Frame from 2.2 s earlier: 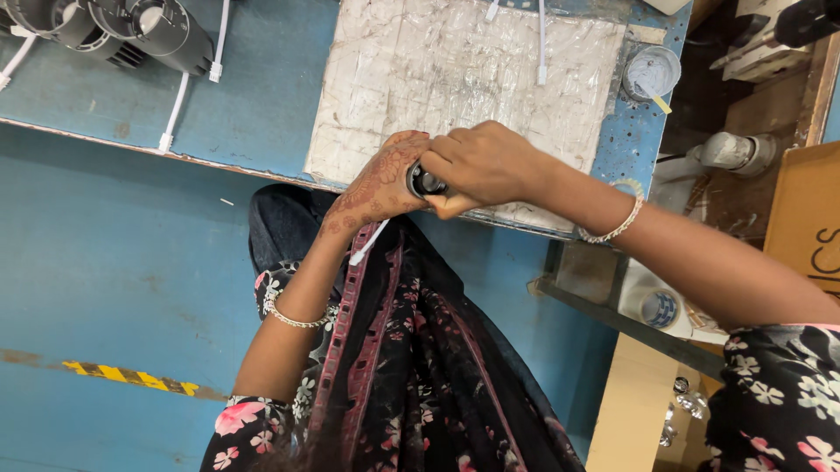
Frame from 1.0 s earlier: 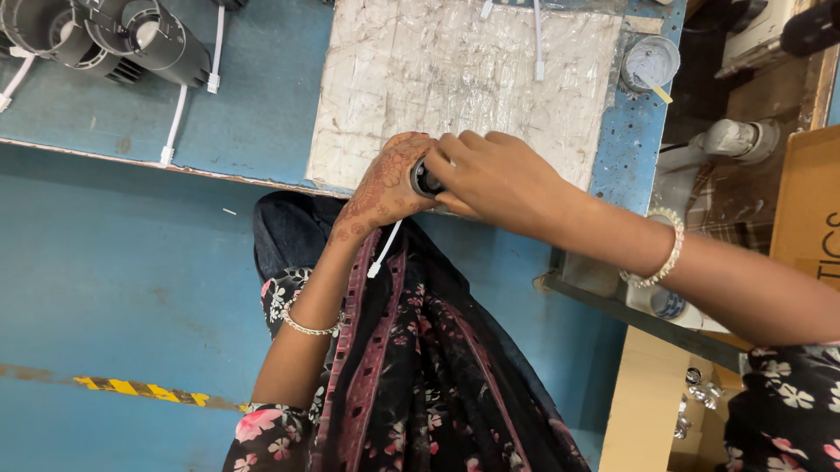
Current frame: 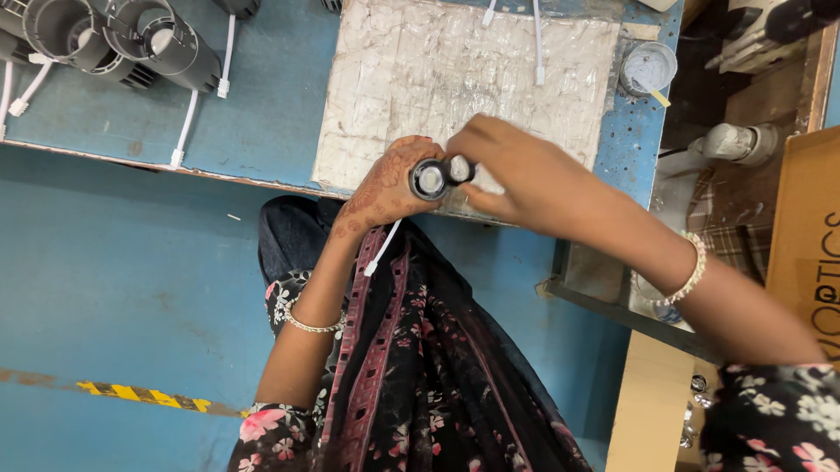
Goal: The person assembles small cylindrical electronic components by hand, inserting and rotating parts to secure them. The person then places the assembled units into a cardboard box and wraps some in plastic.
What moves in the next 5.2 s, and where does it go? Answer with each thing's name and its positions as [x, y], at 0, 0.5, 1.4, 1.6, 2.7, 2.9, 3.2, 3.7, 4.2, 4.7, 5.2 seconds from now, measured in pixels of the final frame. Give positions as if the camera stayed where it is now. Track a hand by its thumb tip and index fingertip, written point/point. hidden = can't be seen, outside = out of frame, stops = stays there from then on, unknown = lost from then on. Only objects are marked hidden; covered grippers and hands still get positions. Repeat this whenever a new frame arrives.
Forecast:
black plastic ring: [459, 169] [495, 175] hidden hidden [491, 171] [471, 172] [440, 181] [431, 179] stops
right hand: [469, 192]/[457, 155] [479, 190]/[475, 157] [443, 188]/[432, 165] [440, 188]/[431, 163] [493, 195]/[483, 158] [474, 195]/[475, 154] [445, 204]/[441, 167] [436, 202]/[431, 164] [434, 199]/[429, 164] stops

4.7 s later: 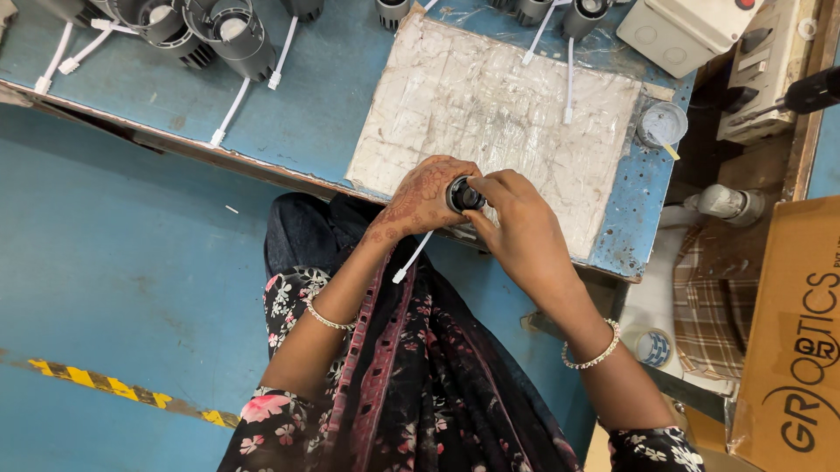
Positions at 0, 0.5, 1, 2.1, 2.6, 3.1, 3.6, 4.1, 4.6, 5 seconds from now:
left hand: [477, 217]/[475, 187] [480, 216]/[474, 189] [481, 210]/[475, 190] [465, 216]/[474, 185] [465, 216]/[472, 183] [454, 219]/[472, 183] [465, 218]/[469, 188] [464, 211]/[472, 184] [465, 204]/[469, 187] [461, 216]/[467, 178]
right hand: [471, 216]/[472, 182] [469, 213]/[473, 184] [487, 218]/[471, 183] [472, 212]/[467, 180] [465, 215]/[465, 176] [458, 215]/[472, 185] [463, 218]/[480, 190] [452, 209]/[482, 194] stops

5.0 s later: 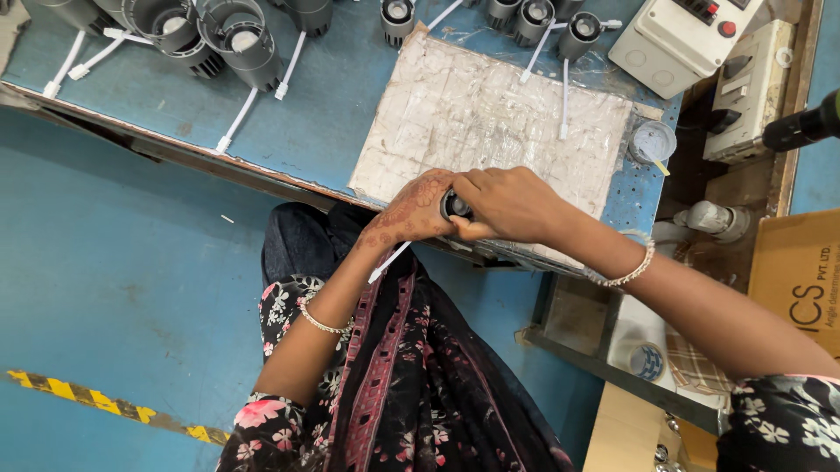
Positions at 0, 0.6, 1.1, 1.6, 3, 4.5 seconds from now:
grey cylindrical lamp housing with white cable: [454, 205] [461, 199] [455, 204] [454, 207] [477, 255] [492, 202]
black plastic ring: [459, 205] [465, 198] [458, 202] [456, 206] hidden [507, 190]
left hand: [460, 225]/[467, 189] [461, 209]/[466, 187] [468, 217]/[463, 184] [461, 238]/[471, 207] [480, 267]/[471, 224] [508, 224]/[491, 174]
right hand: [454, 221]/[468, 190] [451, 206]/[474, 193] [449, 208]/[464, 187] [448, 219]/[465, 192] [482, 245]/[494, 257] [482, 192]/[511, 200]

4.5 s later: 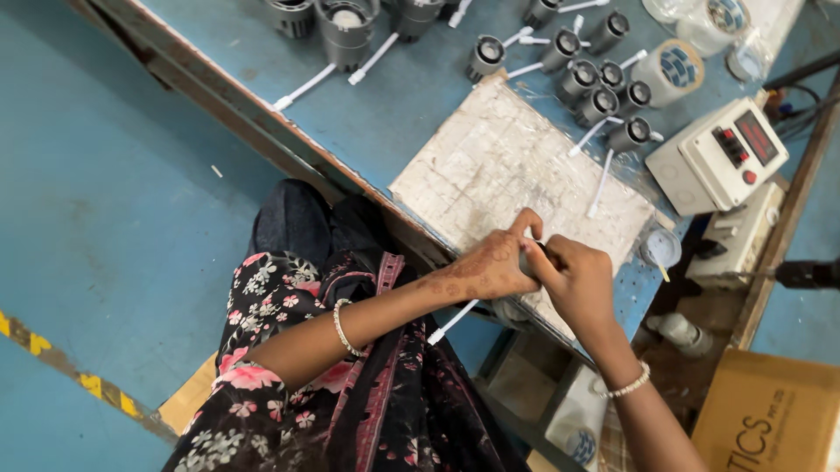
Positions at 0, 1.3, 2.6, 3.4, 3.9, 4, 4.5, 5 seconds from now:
grey cylindrical lamp housing with white cable: [529, 258] [511, 243] [508, 237] [509, 242] [525, 255] [533, 259] [534, 255] [539, 269]
black plastic ring: [547, 253] [518, 242] [512, 234] [516, 238] hidden hidden hidden hidden
left hand: [537, 284]/[535, 233] [511, 261]/[519, 237] [518, 258]/[515, 233] [507, 262]/[514, 226] [527, 267]/[530, 238] [534, 273]/[538, 240] [534, 253]/[529, 213] [530, 291]/[533, 252]
right hand: [525, 246]/[546, 263] [511, 260]/[534, 241] [524, 250]/[531, 233] [506, 246]/[529, 237] [525, 235]/[551, 255] [534, 237]/[559, 255] [539, 219]/[543, 242] [543, 249]/[559, 262]

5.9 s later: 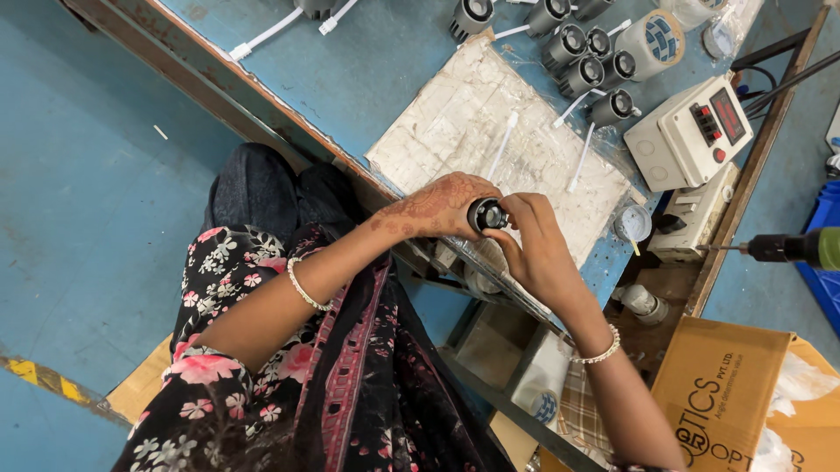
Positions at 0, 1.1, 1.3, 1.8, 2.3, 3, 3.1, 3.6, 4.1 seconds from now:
black plastic ring: [492, 215] [509, 216] [523, 212] [559, 235] [553, 270] [574, 315] [578, 326] [598, 361] [566, 268]
right hand: [487, 235]/[501, 200] [508, 235]/[514, 198] [523, 233]/[535, 200] [572, 251]/[565, 216] [566, 288]/[558, 248] [576, 331]/[599, 304] [582, 345]/[604, 317] [628, 354]/[633, 356] [579, 289]/[571, 254]

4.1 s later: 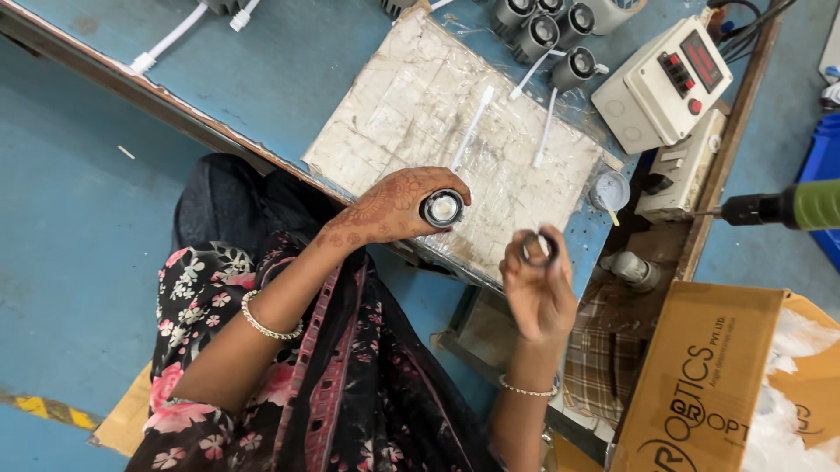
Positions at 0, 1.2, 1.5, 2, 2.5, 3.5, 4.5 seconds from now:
grey cylindrical lamp housing with white cable: [442, 207] [447, 215] [445, 214] [441, 211] [458, 191] [453, 198] [458, 201]
black plastic ring: [538, 248] [497, 218] [498, 217] [500, 217] [500, 215] [511, 207] [496, 220]
left hand: [450, 233]/[464, 202] [456, 228]/[477, 201] [458, 227]/[476, 198] [458, 225]/[471, 194] [478, 217]/[470, 181] [445, 226]/[482, 167] [450, 218]/[469, 184]
right hand: [554, 269]/[542, 232] [495, 227]/[509, 210] [496, 225]/[511, 208] [498, 224]/[513, 207] [498, 223]/[513, 208] [506, 221]/[529, 195] [491, 237]/[513, 218]

